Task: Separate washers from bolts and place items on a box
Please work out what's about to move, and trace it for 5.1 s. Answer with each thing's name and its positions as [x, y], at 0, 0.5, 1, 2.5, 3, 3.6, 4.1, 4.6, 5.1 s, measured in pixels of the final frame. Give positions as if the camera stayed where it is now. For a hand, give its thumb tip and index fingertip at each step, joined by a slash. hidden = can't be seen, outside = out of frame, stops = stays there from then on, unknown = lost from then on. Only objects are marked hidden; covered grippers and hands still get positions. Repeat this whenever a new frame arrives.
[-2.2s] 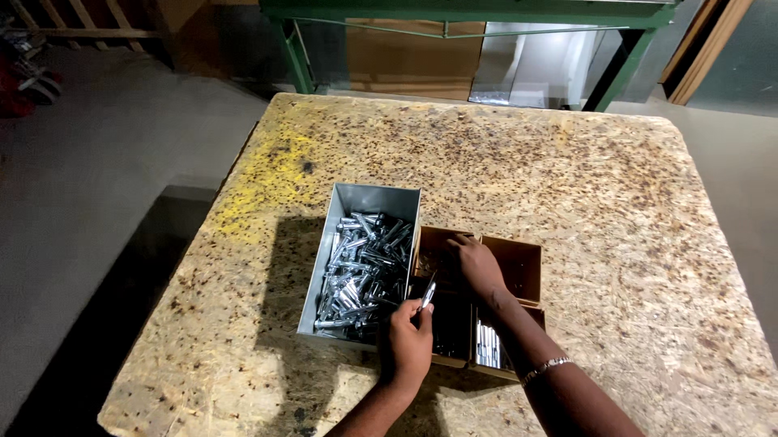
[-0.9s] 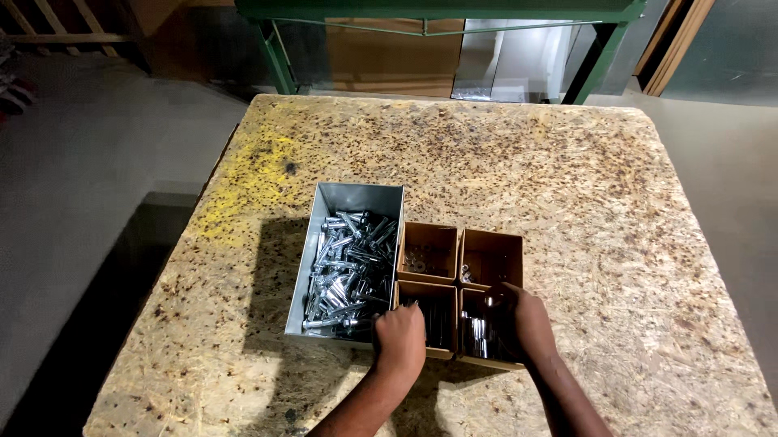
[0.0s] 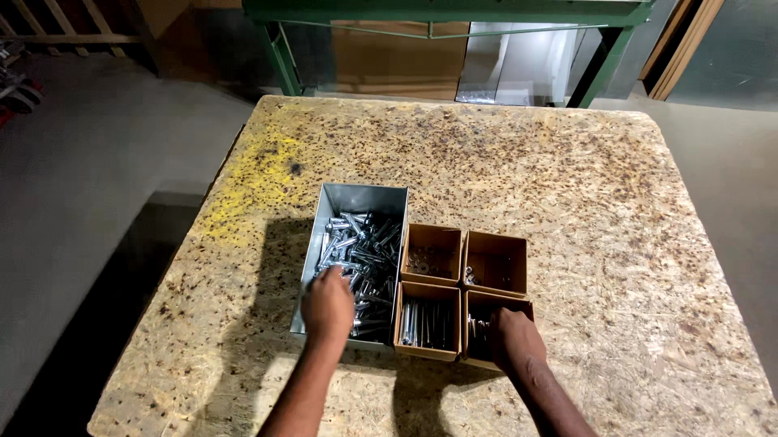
left hand: [345, 276]/[345, 271] [344, 275]/[355, 256] [355, 268]/[358, 258] [458, 301]/[456, 298] stops
right hand: [505, 330]/[497, 338] [484, 311]/[485, 311] [477, 315]/[480, 316] [483, 265]/[480, 269] [484, 261]/[479, 265] [485, 262]/[479, 265] [486, 272]/[479, 267] [482, 260]/[487, 277] [486, 268]/[476, 263]

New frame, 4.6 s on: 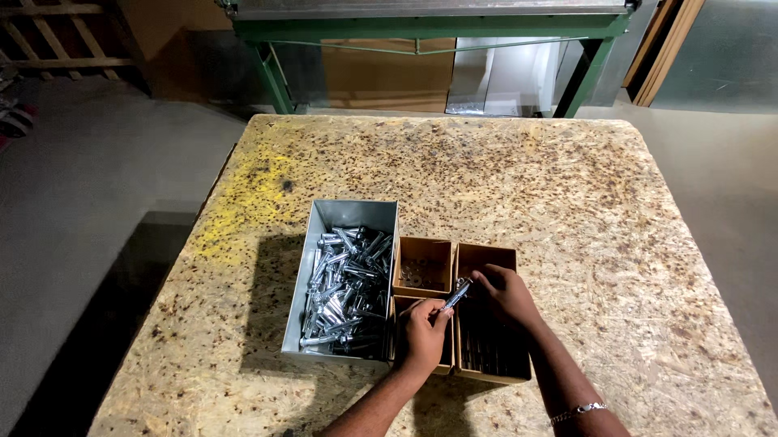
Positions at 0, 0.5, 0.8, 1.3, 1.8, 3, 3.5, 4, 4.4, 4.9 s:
steel anchor bolt: [453, 299] [453, 301] [453, 299] [453, 299] [453, 298] [448, 297] [422, 299] [410, 293] [433, 315] [402, 325]
metal bolt sleeve: [457, 295] [456, 297] [457, 296] [456, 296] [457, 295] [451, 292] [423, 296] [410, 290] [442, 302] [483, 304]
small metal washer: hidden hidden [467, 283] [465, 285] [467, 283] [462, 276] [433, 277] [406, 278] stops
left hand: [449, 309]/[449, 309] [450, 309]/[451, 308] [449, 310]/[448, 308] [448, 309]/[449, 310] [448, 309]/[448, 308] [442, 312]/[444, 305] [427, 312]/[425, 318] [412, 310]/[413, 314] [426, 328]/[418, 310] [405, 338]/[400, 341]
right hand: [473, 271]/[479, 287] [477, 278]/[468, 273] [478, 288]/[468, 274] [470, 274]/[482, 288] [479, 283]/[470, 273] [460, 280]/[458, 272] [426, 267]/[424, 261] [433, 268]/[426, 257] [459, 281]/[458, 272] [492, 290]/[491, 283]

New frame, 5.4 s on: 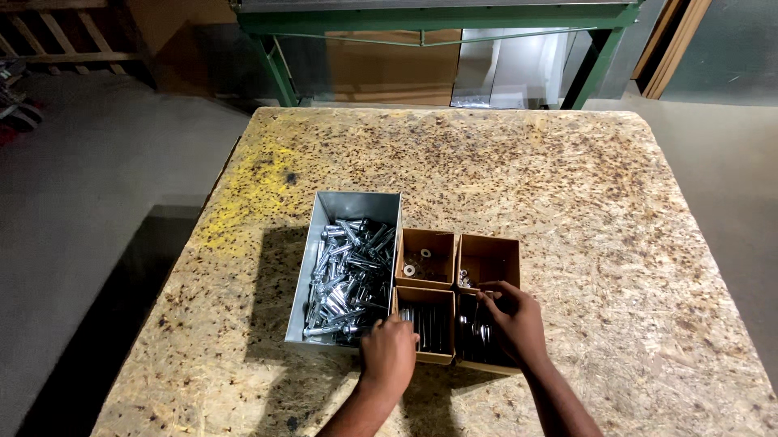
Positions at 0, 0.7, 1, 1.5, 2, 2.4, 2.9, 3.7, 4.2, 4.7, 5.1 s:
steel anchor bolt: hidden hidden [338, 290] [317, 284] [366, 270] [442, 290] [454, 289] stops
metal bolt sleeve: hidden hidden hidden hidden [367, 270] [445, 289] [459, 287] stops
left hand: [417, 340]/[407, 339] [343, 299]/[339, 286] [339, 299]/[334, 282] [317, 310]/[319, 288] [362, 282]/[364, 260] [446, 297]/[441, 264] [446, 299]/[447, 290] [447, 301]/[445, 295] stops
right hand: [479, 294]/[479, 290] [469, 328]/[470, 321] [481, 326]/[474, 333] [482, 317]/[479, 300] [462, 302]/[460, 295] [460, 282]/[454, 283] [478, 270]/[474, 273] [472, 261]/[475, 280] [473, 262]/[479, 282] [474, 262]/[468, 270] [470, 267]/[472, 277]

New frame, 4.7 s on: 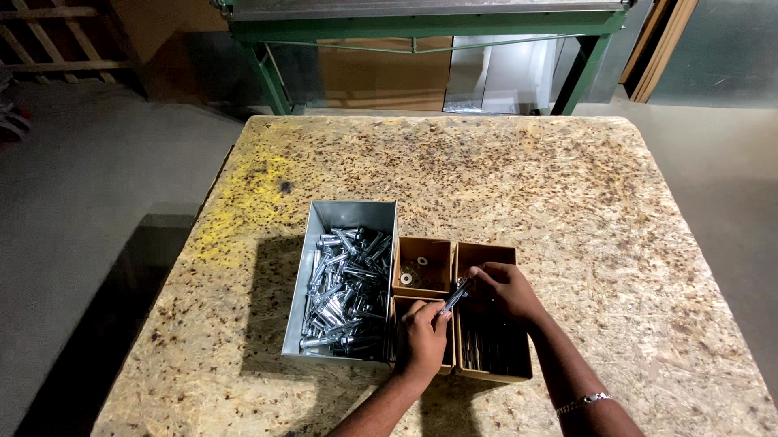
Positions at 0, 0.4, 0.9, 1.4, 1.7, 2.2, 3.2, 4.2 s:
steel anchor bolt: [452, 300] [452, 301] [452, 300] [453, 298] [454, 298] [452, 298] [450, 300] [409, 297]
metal bolt sleeve: [456, 296] [455, 297] [455, 296] [457, 295] [458, 294] [455, 295] [454, 295] [410, 294]
left hand: [446, 314]/[444, 303] [447, 315]/[445, 304] [446, 313]/[444, 304] [446, 314]/[444, 304] [446, 314]/[444, 304] [446, 314]/[444, 305] [446, 314]/[443, 304] [411, 315]/[412, 321]
right hand: [472, 270]/[465, 278] [468, 275]/[470, 285] [471, 270]/[467, 276] [475, 280]/[463, 275] [476, 280]/[465, 274] [469, 272]/[480, 265] [463, 274]/[460, 279] [417, 277]/[423, 279]

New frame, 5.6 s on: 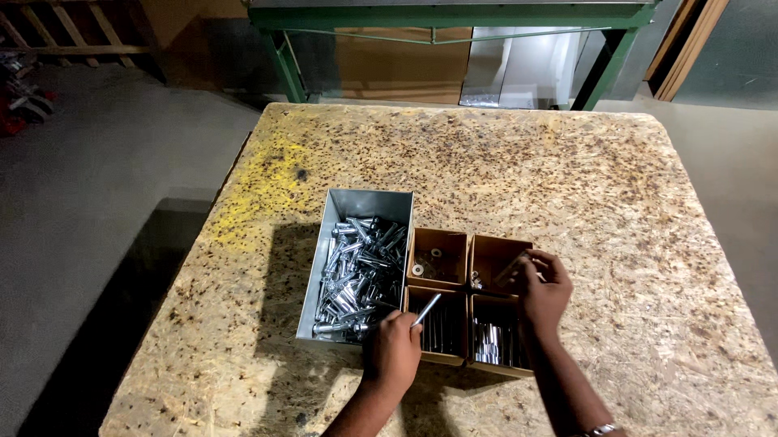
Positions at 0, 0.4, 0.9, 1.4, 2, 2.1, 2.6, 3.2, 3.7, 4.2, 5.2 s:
metal bolt sleeve: [509, 269] [513, 290] [506, 303] hidden hidden hidden hidden hidden hidden hidden hidden
steel anchor bolt: hidden hidden hidden hidden hidden hidden [338, 279] [384, 269] [460, 288] [467, 289] [468, 288]
left hand: [420, 326]/[422, 322] [425, 335]/[420, 333] [418, 317]/[422, 329] [361, 295]/[349, 280] [333, 300]/[339, 278] [341, 297]/[342, 283] [337, 294]/[339, 282] [382, 269]/[381, 259] [455, 296]/[464, 268] [459, 301]/[459, 294] [456, 303]/[458, 303]
right hand: [519, 260]/[521, 253] [521, 275]/[521, 270] [498, 313]/[500, 299] [490, 330]/[488, 318] [489, 316]/[494, 302] [490, 316]/[490, 308] [489, 315]/[493, 304] [489, 312]/[487, 310] [474, 273]/[469, 281] [486, 268]/[484, 269] [480, 266]/[476, 267]

